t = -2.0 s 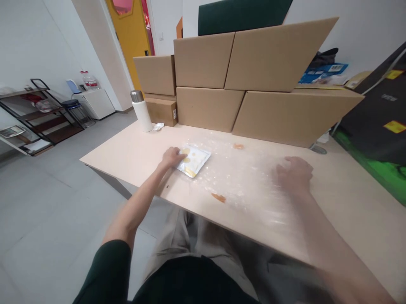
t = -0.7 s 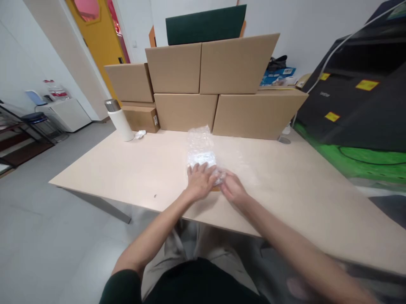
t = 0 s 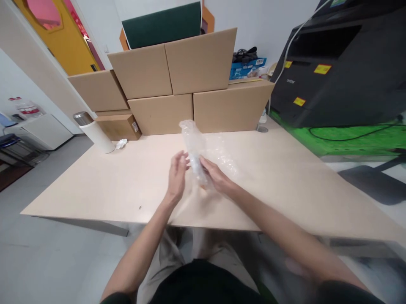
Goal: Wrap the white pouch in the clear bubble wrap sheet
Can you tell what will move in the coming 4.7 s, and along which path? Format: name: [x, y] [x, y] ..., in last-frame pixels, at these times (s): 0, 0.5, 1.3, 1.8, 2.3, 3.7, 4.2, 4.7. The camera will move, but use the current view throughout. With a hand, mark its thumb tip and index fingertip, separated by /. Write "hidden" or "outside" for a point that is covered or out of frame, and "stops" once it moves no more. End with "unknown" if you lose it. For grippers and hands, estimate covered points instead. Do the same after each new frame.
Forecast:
white pouch with yellow print: [197, 170] [217, 161] [219, 187] [195, 166] [192, 163] [192, 167] stops
clear bubble wrap sheet: [204, 160] [218, 155] [221, 187] [197, 166] [193, 164] stops
left hand: [182, 157]/[184, 152] [234, 173]/[231, 164] [194, 154]/[202, 154] [187, 158]/[178, 153] [184, 157]/[187, 153] unknown
right hand: [200, 157]/[194, 162] [242, 150]/[241, 154] [226, 164]/[223, 160] [206, 155]/[211, 147] [197, 166]/[196, 157] [201, 171]/[197, 155] [201, 171]/[197, 154] [199, 167]/[197, 159]

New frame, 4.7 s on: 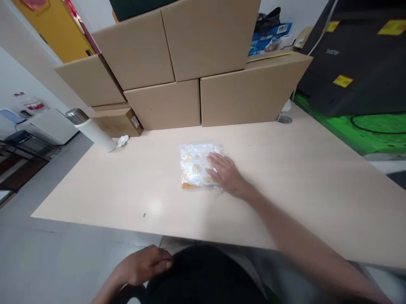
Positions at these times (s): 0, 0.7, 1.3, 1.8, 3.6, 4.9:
white pouch with yellow print: [199, 166] [198, 163] [198, 163] [197, 164] [196, 180] [161, 166]
clear bubble wrap sheet: [200, 166] [201, 163] [204, 164] [207, 160] [226, 178] [214, 176]
left hand: [173, 268]/[176, 275] [192, 168]/[189, 152] [194, 178]/[198, 163] [180, 158]/[185, 156] [158, 177]/[159, 174] [153, 168]/[145, 168]
right hand: [208, 169]/[205, 158] [201, 177]/[203, 159] [224, 153]/[227, 148] [221, 155]/[224, 153] [261, 142]/[276, 135] unknown

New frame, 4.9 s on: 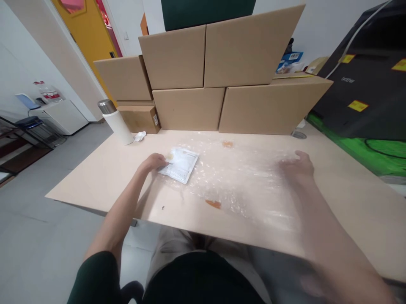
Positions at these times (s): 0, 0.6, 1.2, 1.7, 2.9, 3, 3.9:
white pouch with yellow print: [179, 164] [175, 177] [206, 174] [208, 175] [245, 172] [249, 180] [223, 189]
clear bubble wrap sheet: [232, 179] [218, 174] [219, 175] [222, 170] [246, 167] [249, 174] [227, 195]
left hand: [170, 165]/[163, 164] [167, 179]/[159, 178] [221, 179]/[220, 181] [195, 163]/[190, 157] [250, 187]/[249, 174] [243, 174]/[239, 155] [211, 164]/[215, 159]

